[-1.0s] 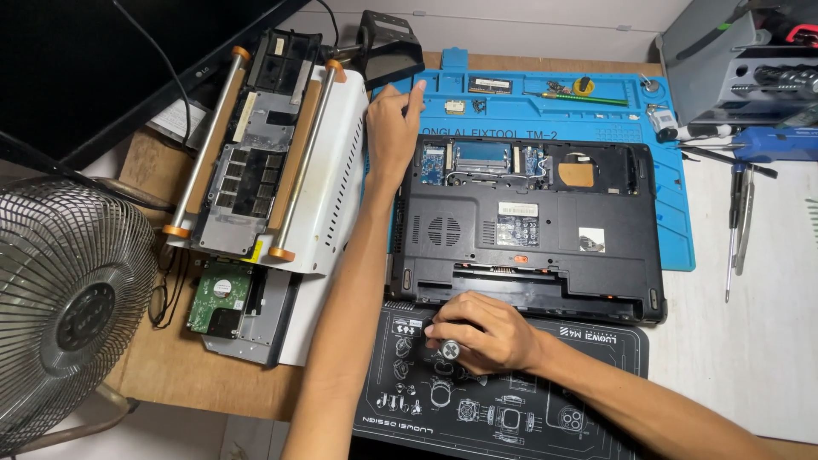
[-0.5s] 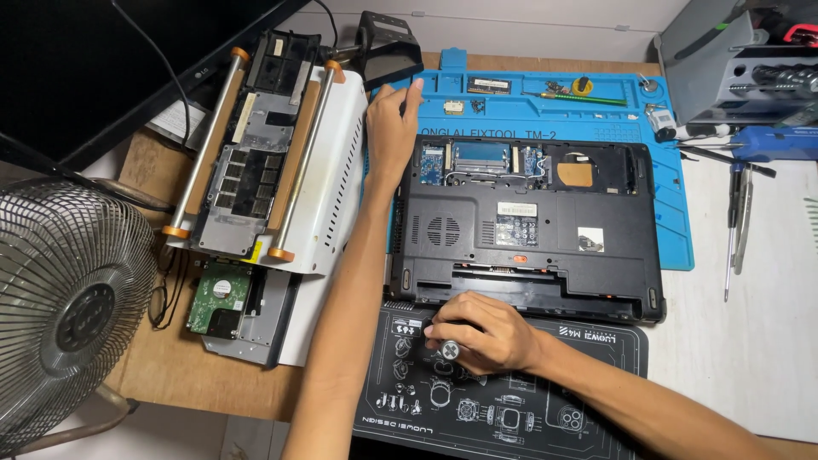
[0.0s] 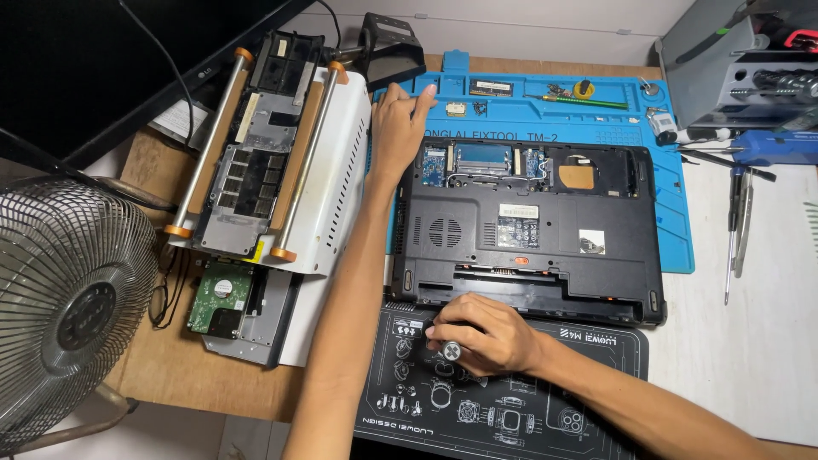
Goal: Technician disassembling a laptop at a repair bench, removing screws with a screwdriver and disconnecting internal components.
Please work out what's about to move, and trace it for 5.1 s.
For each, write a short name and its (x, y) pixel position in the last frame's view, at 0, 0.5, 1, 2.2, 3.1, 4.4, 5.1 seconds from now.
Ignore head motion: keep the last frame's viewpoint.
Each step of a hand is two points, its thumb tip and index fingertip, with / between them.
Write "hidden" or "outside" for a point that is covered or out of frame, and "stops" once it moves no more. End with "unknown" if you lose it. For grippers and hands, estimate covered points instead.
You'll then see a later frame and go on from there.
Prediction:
dark precision screwdriver with silver cap: (449, 349) (450, 349) (450, 350) (450, 350) (456, 336) (561, 136) (570, 45)
left hand: (431, 92)/(437, 100) (428, 89)/(431, 99) (415, 85)/(417, 109) (412, 82)/(428, 103) stops
right hand: (439, 332)/(432, 331) (441, 335)/(432, 331) (443, 331)/(434, 332) (442, 332)/(433, 332) (448, 327)/(434, 317) (545, 147)/(552, 124) (561, 49)/(563, 36)

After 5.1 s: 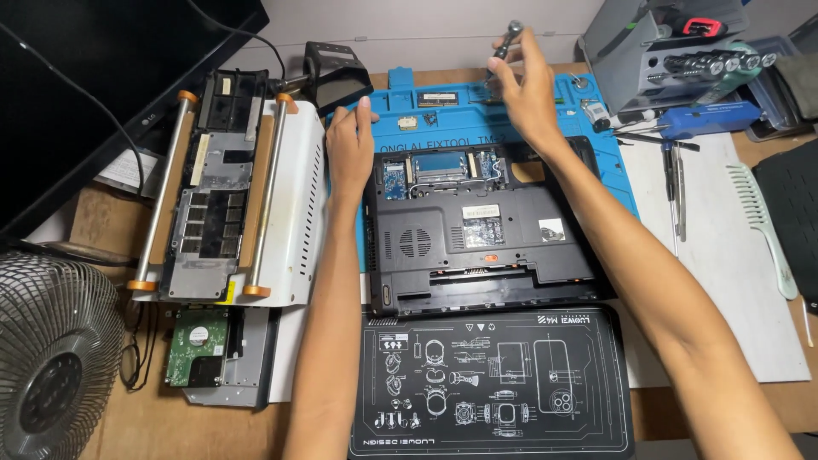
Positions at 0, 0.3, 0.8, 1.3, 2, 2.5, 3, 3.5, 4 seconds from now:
dark precision screwdriver with silver cap: (502, 52) (491, 48) (482, 55) stops
left hand: (364, 103)/(380, 120) (361, 102)/(380, 119) (363, 104)/(379, 118) (371, 111)/(371, 128) (380, 126)/(374, 131) (385, 137)/(369, 153) (389, 140)/(370, 158) (386, 138)/(367, 158) (392, 138)/(373, 150)
right hand: (494, 57)/(495, 46) (484, 52)/(486, 43) (475, 60)/(478, 53) (560, 113)/(566, 90) (576, 151)/(588, 130) (574, 153)/(591, 153) (567, 149)/(596, 144) (573, 147)/(596, 156) (581, 133)/(601, 148)

